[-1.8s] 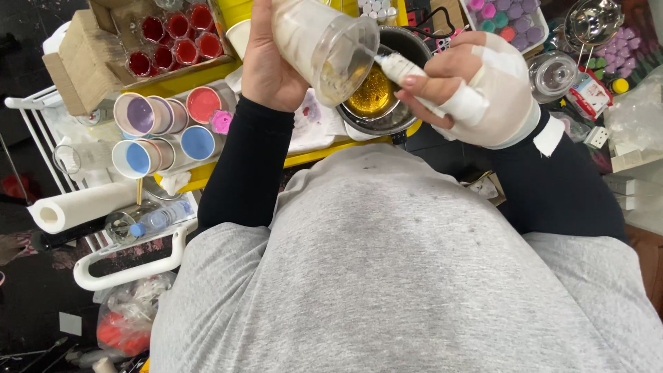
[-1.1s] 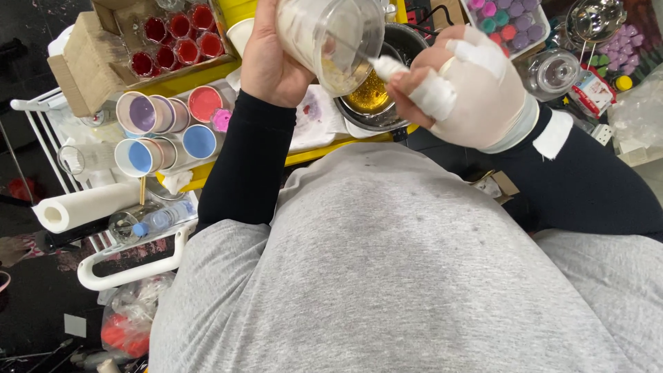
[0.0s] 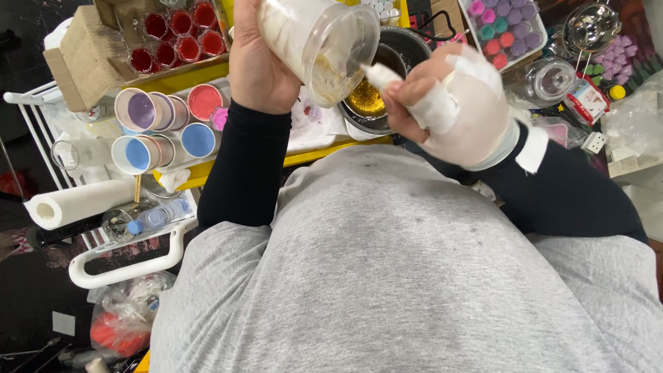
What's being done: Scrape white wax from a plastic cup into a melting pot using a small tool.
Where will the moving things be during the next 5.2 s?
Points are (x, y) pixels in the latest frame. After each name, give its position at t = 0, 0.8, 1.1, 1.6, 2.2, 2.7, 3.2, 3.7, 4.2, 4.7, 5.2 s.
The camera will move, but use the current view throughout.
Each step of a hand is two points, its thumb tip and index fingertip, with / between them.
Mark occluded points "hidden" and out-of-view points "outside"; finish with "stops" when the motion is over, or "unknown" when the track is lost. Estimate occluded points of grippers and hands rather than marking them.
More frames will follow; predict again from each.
small metal spoon with white-wrapped handle: (377, 75) (400, 53) (398, 76) (413, 61) (404, 92) (406, 89) (401, 57) (408, 69) (409, 81) (407, 70) (411, 65)
left hand: outside outside outside outside (259, 1)/outside outside (269, 3)/outside stops
right hand: (391, 88)/(396, 91) (412, 73)/(413, 83) (411, 105)/(428, 121) (427, 76)/(435, 90) (414, 105)/(430, 118) (417, 114)/(427, 115) (424, 77)/(431, 96) (416, 84)/(429, 96) (417, 99)/(427, 100) (423, 88)/(437, 103) (424, 80)/(442, 88)

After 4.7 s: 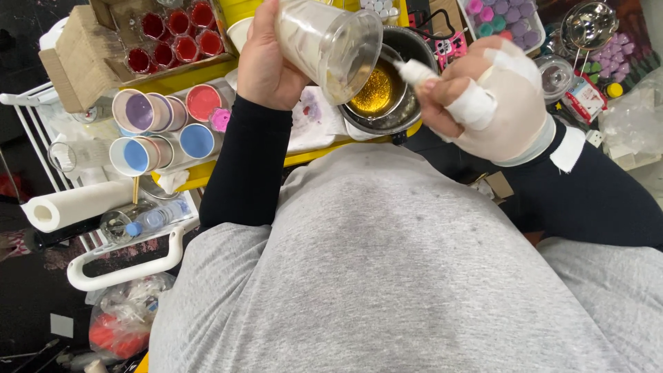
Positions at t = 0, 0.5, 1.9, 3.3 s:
clear plastic cup with white wax: (328, 46) (329, 45) hidden (313, 29)
small metal spoon with white-wrapped handle: (408, 69) (412, 65) (343, 31) (338, 40)
right hand: (424, 88)/(439, 103) (425, 80)/(443, 88) (364, 54)/(352, 41) (347, 63)/(340, 48)

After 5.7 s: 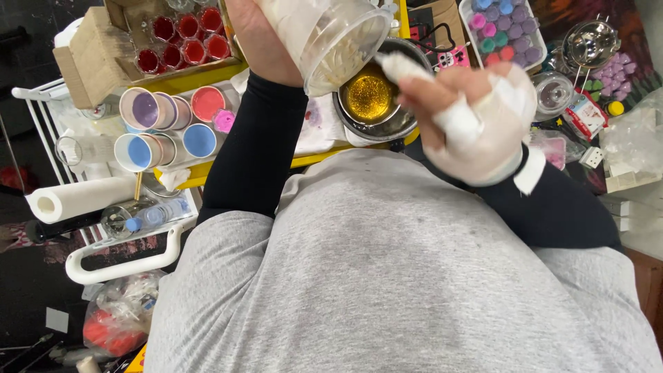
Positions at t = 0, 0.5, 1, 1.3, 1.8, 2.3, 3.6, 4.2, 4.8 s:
clear plastic cup with white wax: (324, 31) (322, 32) (320, 33) (319, 33) (317, 40) (313, 40) (311, 38) (317, 30) (315, 26)
small metal spoon with white-wrapped handle: (394, 66) (380, 45) (358, 42) (373, 48) (374, 44) (375, 42) (365, 101) (404, 55) (403, 78)
right hand: (409, 88)/(408, 77) (403, 75)/(388, 67) (391, 59)/(367, 53) (386, 83)/(379, 68) (403, 72)/(389, 66) (410, 75)/(386, 68) (396, 124)/(367, 119) (430, 78)/(427, 73) (433, 107)/(426, 99)

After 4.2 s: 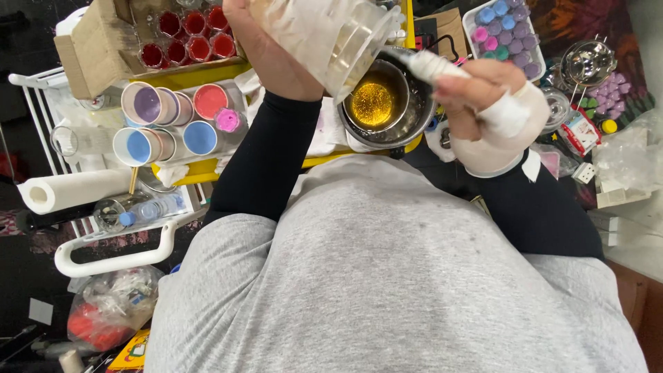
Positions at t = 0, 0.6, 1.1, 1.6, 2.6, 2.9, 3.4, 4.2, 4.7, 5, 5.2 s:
clear plastic cup with white wax: (329, 33) (328, 28) (327, 31) (329, 31) (340, 40) (348, 46) (359, 55) (363, 61) (369, 63) stops
small metal spoon with white-wrapped handle: (418, 63) (413, 86) (412, 105) (412, 118) (404, 101) (417, 76) (412, 89) (435, 116) (431, 118) (435, 131) (437, 121)
left hand: (228, 10)/outside (227, 19)/outside (230, 17)/outside (244, 12)/outside (250, 0)/outside outside (276, 15)/outside (301, 16)/outside (316, 23)/outside (329, 26)/outside (325, 27)/outside
right hand: (442, 87)/(440, 83) (440, 115)/(435, 107) (439, 123)/(429, 121) (423, 137)/(423, 139) (434, 121)/(416, 117) (439, 98)/(434, 94) (433, 110)/(420, 105) (459, 136)/(448, 133) (450, 136)/(442, 133) (458, 147)/(448, 145) (457, 138)/(452, 136)

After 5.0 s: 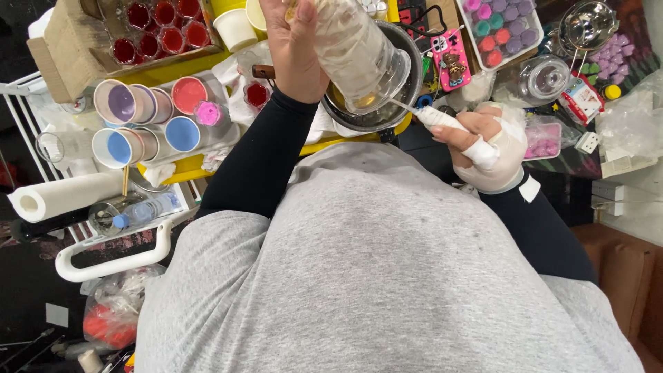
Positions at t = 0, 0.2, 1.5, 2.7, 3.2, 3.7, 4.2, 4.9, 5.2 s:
clear plastic cup with white wax: (353, 52) (352, 53) (359, 50) (293, 41) (291, 41) (287, 41) (281, 46) stops
small metal spoon with white-wrapped handle: (424, 115) (426, 104) (418, 94) (418, 85) (421, 91) (420, 90) (416, 93) (413, 91) (427, 83)
left hand: (305, 10)/outside (301, 12)/outside (308, 16)/outside (198, 35)/outside (211, 26)/outside (203, 30)/outside (203, 31)/outside (211, 33)/outside (209, 30)/(226, 3)
right hand: (449, 130)/(438, 130) (447, 121)/(442, 120) (424, 107)/(430, 102) (425, 94)/(433, 90) (429, 101)/(435, 97) (428, 101)/(434, 97) (425, 102)/(432, 100) (420, 98)/(427, 94) (444, 91)/(450, 88)

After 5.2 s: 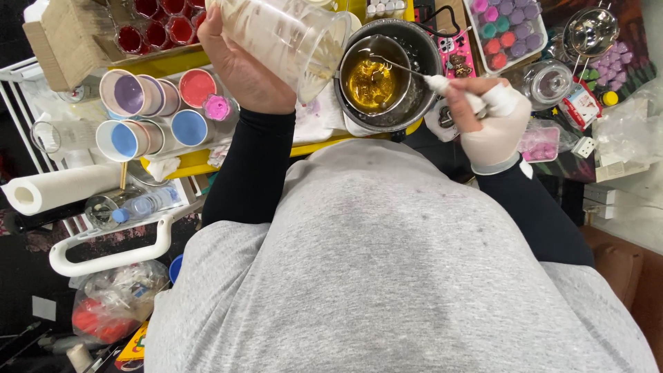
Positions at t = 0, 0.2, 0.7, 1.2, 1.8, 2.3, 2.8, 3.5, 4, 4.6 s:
clear plastic cup with white wax: (284, 38) (288, 35) (292, 37) (291, 37) (337, 26) (347, 28) (356, 28) stops
small metal spoon with white-wrapped handle: (433, 82) (445, 80) (471, 82) (471, 82) (426, 91) (404, 76) (409, 83) (431, 107) (427, 98) (431, 108)
left hand: (211, 21)/outside (217, 21)/(233, 1) (225, 21)/outside (224, 20)/outside outside outside outside outside outside outside
right hand: (450, 91)/(455, 87) (473, 76)/(474, 76) (495, 73)/(504, 73) (497, 64)/(503, 66) (459, 110)/(468, 95) (418, 108)/(422, 93) (420, 112)/(420, 105) (440, 130)/(441, 123) (432, 125)/(433, 117) (439, 135)/(444, 128)

